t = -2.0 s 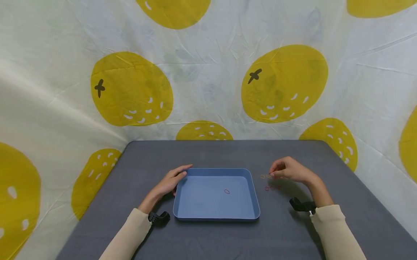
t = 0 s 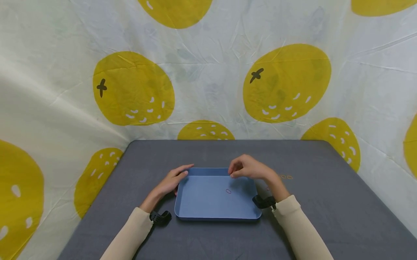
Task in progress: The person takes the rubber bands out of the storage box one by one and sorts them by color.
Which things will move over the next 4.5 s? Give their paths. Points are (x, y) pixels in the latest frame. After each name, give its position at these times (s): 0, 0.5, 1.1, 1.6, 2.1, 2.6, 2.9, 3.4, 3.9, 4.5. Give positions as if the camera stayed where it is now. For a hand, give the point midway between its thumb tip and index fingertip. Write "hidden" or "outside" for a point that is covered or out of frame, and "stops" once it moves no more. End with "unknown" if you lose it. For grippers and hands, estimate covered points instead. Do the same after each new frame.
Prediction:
red rubber band: (228, 191) (228, 191) (228, 191) (229, 191) (229, 191) (227, 190) (226, 188) (227, 185) (229, 182) (234, 177)
right hand: (235, 177) (229, 186) (232, 190) (231, 190) (232, 192) (232, 189) (232, 187) (233, 185) (235, 181) (239, 177)

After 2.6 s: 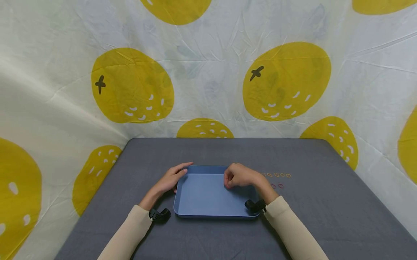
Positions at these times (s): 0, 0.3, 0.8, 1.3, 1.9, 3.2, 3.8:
red rubber band: (227, 188) (226, 186) (227, 183) (229, 180) (233, 175) (264, 173) (278, 177)
right hand: (232, 187) (231, 185) (232, 183) (235, 180) (239, 175) (271, 174) (285, 177)

